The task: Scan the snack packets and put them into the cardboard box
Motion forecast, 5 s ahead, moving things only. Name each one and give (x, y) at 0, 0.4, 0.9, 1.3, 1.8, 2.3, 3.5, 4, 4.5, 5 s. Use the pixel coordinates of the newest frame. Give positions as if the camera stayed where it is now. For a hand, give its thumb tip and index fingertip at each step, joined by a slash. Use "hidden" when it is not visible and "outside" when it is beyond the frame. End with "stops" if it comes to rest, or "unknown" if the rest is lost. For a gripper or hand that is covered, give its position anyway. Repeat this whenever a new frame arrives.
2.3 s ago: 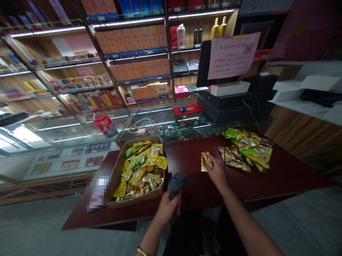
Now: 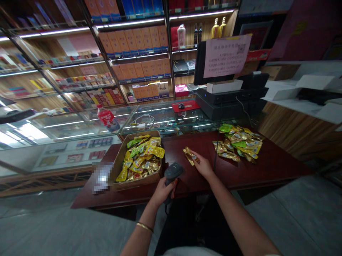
gold snack packet: (191, 156) (191, 156) (163, 139) (152, 142) (152, 142) (152, 142) hidden hidden hidden hidden
gold snack packet: (220, 147) (220, 147) (220, 147) (220, 147) (190, 157) (189, 158) hidden hidden hidden hidden
gold snack packet: (230, 156) (230, 156) (230, 156) (230, 156) (230, 156) (230, 156) (230, 156) (213, 154) (195, 154) (191, 157)
right hand: (195, 161)/(190, 151) (194, 160)/(192, 150) (167, 144)/(168, 134) (202, 143)/(209, 138) (194, 159)/(193, 151) (193, 161)/(191, 152) (172, 138)/(175, 133) (197, 160)/(203, 153) (198, 157)/(198, 150) (192, 161)/(192, 157)

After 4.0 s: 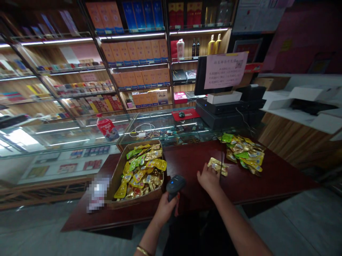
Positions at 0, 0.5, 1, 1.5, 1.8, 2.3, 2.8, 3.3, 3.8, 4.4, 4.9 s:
gold snack packet: (217, 166) (199, 166) (195, 170) (195, 169) (187, 162) hidden hidden hidden hidden hidden hidden
green snack packet: (228, 138) (228, 138) (228, 138) (228, 138) (228, 138) (228, 138) (225, 137) (212, 160) (210, 160) (205, 157) (193, 173)
right hand: (201, 172)/(207, 164) (201, 168)/(201, 161) (195, 172)/(195, 168) (196, 171)/(195, 167) (188, 161)/(185, 159) (189, 145)/(194, 140) (219, 143)/(217, 139) (213, 170)/(209, 160) (212, 166)/(213, 162) (205, 163)/(206, 154) (191, 175)/(193, 171)

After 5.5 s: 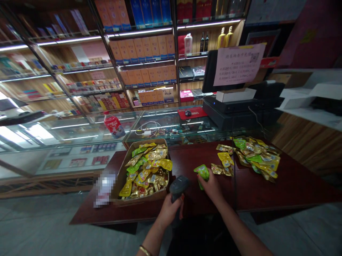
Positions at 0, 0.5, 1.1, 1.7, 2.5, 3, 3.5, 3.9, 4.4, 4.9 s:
green snack packet: (202, 174) (138, 161) stops
gold snack packet: (221, 170) (221, 170) (198, 174) (197, 177) (204, 176) (206, 177) (203, 173) (152, 153) hidden hidden
yellow snack packet: (226, 159) (226, 159) (226, 159) (226, 159) (226, 159) (226, 159) (226, 159) (226, 159) (220, 158) (206, 169)
right hand: (200, 175)/(202, 170) (173, 154)/(172, 146) (203, 178)/(202, 168) (202, 180)/(202, 172) (204, 180)/(205, 170) (207, 181)/(205, 177) (205, 174)/(207, 167) (172, 148)/(173, 142) (214, 162)/(220, 158) (208, 174)/(213, 167)

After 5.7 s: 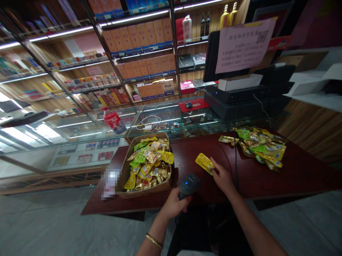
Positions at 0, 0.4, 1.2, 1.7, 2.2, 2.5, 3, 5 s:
black barcode scanner: (189, 186) (190, 187) (187, 183) (187, 182) (184, 180) stops
yellow snack packet: (205, 163) (206, 165) (176, 139) (147, 139) stops
gold snack packet: (229, 140) (229, 140) (229, 140) (227, 140) (203, 158) (204, 162) (209, 165) hidden
left hand: (192, 198)/(190, 200) (192, 200)/(189, 204) (192, 194)/(190, 197) (191, 194)/(189, 196) (189, 190)/(188, 193) (189, 190)/(188, 193) (188, 190)/(188, 190) (185, 189)/(186, 191)
right hand: (212, 169)/(209, 157) (212, 168)/(210, 158) (182, 141)/(180, 134) (215, 142)/(220, 137) (206, 161)/(203, 158) (207, 164)/(207, 157) (210, 166)/(211, 163) (233, 135)/(238, 130)

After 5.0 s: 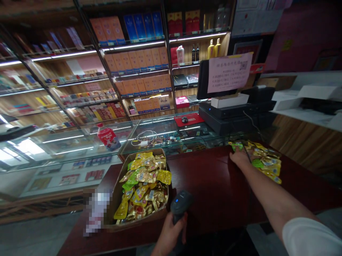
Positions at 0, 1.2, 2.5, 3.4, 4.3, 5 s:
green snack packet: (237, 146) (206, 182) (204, 182) hidden hidden hidden
gold snack packet: hidden (235, 182) (235, 182) (234, 181) (210, 179) (210, 179)
left hand: (185, 215)/(185, 217) (188, 215)/(187, 218) (185, 213)/(185, 219) (185, 214)/(185, 217) (185, 213)/(186, 212) (192, 222)/(190, 226)
right hand: (230, 150)/(233, 144) (203, 180)/(204, 178) (206, 182)/(208, 172) (224, 185)/(229, 175) (209, 182)/(211, 176) (214, 185)/(212, 175)

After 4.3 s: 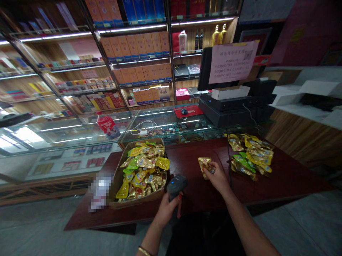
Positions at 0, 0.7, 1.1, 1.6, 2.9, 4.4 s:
black barcode scanner: (176, 186) (182, 191) (183, 192) (183, 192) (179, 187) (180, 190)
gold snack packet: (236, 165) (236, 165) (236, 165) (236, 165) (231, 163) (201, 165)
left hand: (181, 195)/(182, 195) (187, 202)/(185, 206) (187, 206)/(184, 210) (187, 205)/(185, 208) (184, 196)/(183, 199) (186, 202)/(184, 206)
right hand: (205, 170)/(206, 165) (209, 173)/(208, 164) (210, 172)/(208, 164) (208, 172)/(207, 164) (214, 170)/(224, 162) (205, 173)/(202, 163)

